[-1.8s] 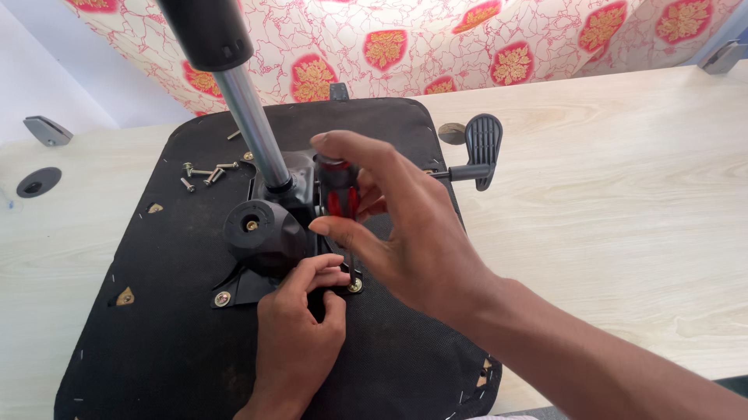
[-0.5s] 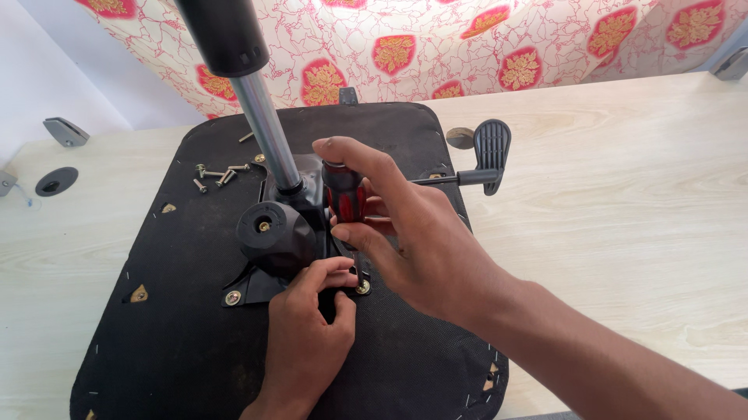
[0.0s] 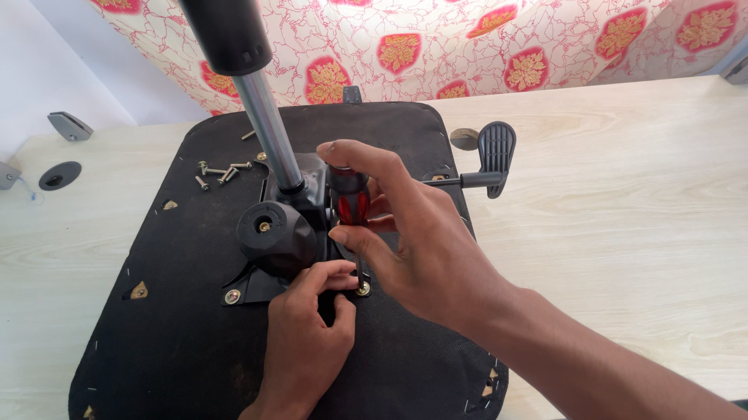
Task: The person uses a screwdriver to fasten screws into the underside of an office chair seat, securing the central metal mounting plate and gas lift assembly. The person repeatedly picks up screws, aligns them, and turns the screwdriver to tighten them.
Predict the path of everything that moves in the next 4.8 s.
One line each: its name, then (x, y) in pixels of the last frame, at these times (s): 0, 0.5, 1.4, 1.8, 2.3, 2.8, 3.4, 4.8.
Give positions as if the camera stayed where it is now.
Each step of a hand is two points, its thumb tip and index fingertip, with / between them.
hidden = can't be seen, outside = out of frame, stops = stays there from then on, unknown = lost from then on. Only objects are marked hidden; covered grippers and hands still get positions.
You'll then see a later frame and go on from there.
red and black screwdriver: (353, 208) (376, 204) (464, 151) (445, 179) (455, 193) (434, 231) (407, 269) (523, 195)
black office chair seat with mounting plate and gas lift: (297, 241) (297, 241) (297, 241) (299, 239) (293, 251) (289, 249) (281, 262) (284, 232)
brass-colored screw: (362, 288) (364, 284) (198, 293) stops
left hand: (342, 292)/(352, 271) (341, 291)/(348, 267) (283, 323)/(235, 283) (316, 317)/(277, 273) (303, 308)/(273, 263) (248, 279)/(255, 239) (233, 276)/(234, 250) (272, 295)/(218, 250)
right hand: (335, 233)/(332, 148) (355, 226)/(368, 140) (433, 167)/(444, 146) (431, 194)/(444, 188) (440, 209)/(459, 209) (425, 257)/(455, 265) (395, 300)/(437, 298) (476, 213)/(513, 225)

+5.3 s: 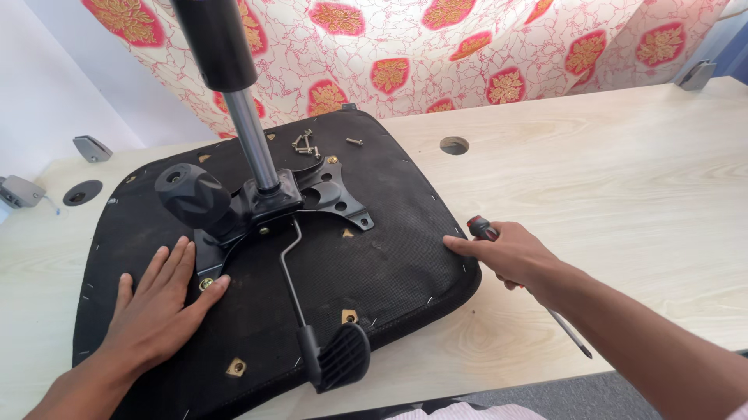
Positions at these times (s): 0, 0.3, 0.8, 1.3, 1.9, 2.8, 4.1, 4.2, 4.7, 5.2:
red and black screwdriver: (490, 236) (486, 232) (482, 289) (484, 258) (376, 224) (312, 213) (315, 216) (316, 217) (314, 219) (318, 201)
brass-colored screw: hidden hidden hidden (340, 145) (340, 145) (340, 145) (340, 145) (339, 143) (347, 158) (333, 218)
left hand: (224, 285)/(190, 244) (232, 279)/(196, 252) (208, 283)/(187, 239) (198, 242)/(177, 223) (377, 247)/(377, 264) (308, 241)/(305, 256) (311, 243)/(306, 247) (310, 245)/(305, 251) (308, 248)/(303, 252) (318, 227)/(306, 227)
right hand: (446, 244)/(484, 264) (442, 248)/(480, 260) (432, 308)/(457, 313) (460, 259)/(468, 271) (365, 187)/(366, 208) (370, 174)/(367, 147) (354, 166)/(346, 141) (351, 165)/(349, 145) (356, 170)/(357, 165) (339, 227)/(338, 232)

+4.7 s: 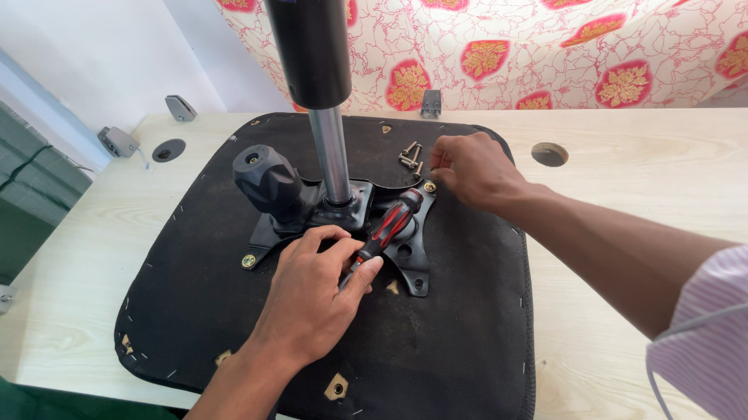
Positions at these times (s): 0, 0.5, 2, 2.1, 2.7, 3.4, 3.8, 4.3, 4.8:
red and black screwdriver: (387, 229) (397, 215) (403, 227) (418, 213) (516, 172) (516, 178) (515, 172) (474, 195) (459, 200)
brass-colored screw: (434, 167) (418, 247) (415, 274) (411, 275) (427, 277) (433, 287) (430, 285) (429, 286) (440, 291)
left hand: (377, 260)/(369, 260) (393, 245)/(380, 240) (417, 275)/(399, 271) (412, 274)/(401, 266) (416, 281)/(412, 268) (424, 288)/(425, 271) (424, 289)/(416, 273) stops
right hand: (435, 174)/(437, 168) (413, 242)/(409, 245) (413, 197)/(421, 172) (438, 174)/(447, 152) (549, 143)/(563, 125) (546, 149)/(564, 125) (529, 147)/(560, 97) (475, 176)/(502, 110) (452, 188)/(476, 119)

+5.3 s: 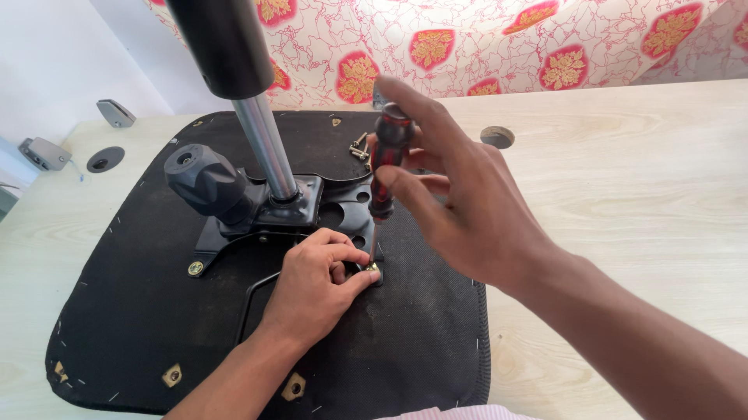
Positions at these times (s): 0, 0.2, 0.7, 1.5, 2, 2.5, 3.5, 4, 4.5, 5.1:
red and black screwdriver: (385, 177) (382, 178) (371, 178) (371, 176) (370, 182) (364, 186) (363, 182) (367, 179) (363, 186) (361, 180)
right hand: (384, 178)/(387, 83) (372, 187)/(379, 96) (358, 194)/(356, 98) (358, 190)/(352, 105) (352, 199)/(346, 120) (346, 205)/(337, 123) (364, 188)/(357, 110) (355, 188)/(350, 105) (347, 209)/(351, 128) (354, 188)/(340, 112)

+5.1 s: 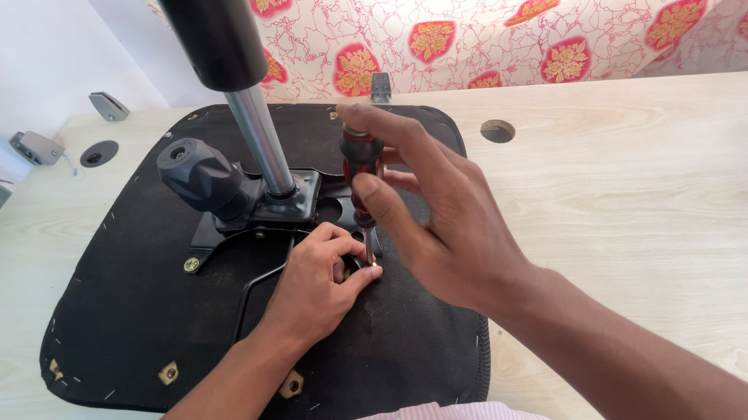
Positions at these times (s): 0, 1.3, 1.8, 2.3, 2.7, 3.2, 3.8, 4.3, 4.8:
right hand: (355, 185)/(341, 106) (353, 192)/(341, 116) (369, 188)/(354, 104) (359, 198)/(355, 120) (363, 198)/(365, 121) (363, 199)/(357, 121) (376, 188)/(361, 102) (357, 207)/(357, 129) (354, 211)/(353, 133)

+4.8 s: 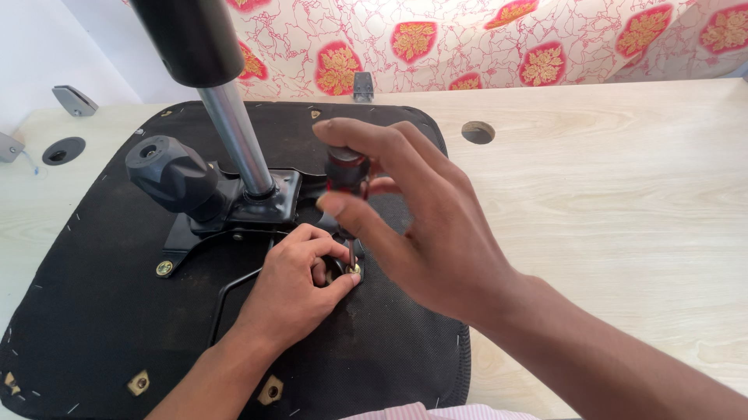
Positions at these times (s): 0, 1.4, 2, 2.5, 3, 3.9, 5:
red and black screwdriver: (346, 189) (343, 196) (353, 192) (339, 183) (368, 187) (342, 183) (357, 192)
right hand: (331, 209)/(330, 130) (335, 214)/(326, 143) (330, 213)/(360, 135) (353, 237)/(339, 145) (346, 239)/(357, 198) (346, 239)/(352, 232) (339, 249)/(352, 240)

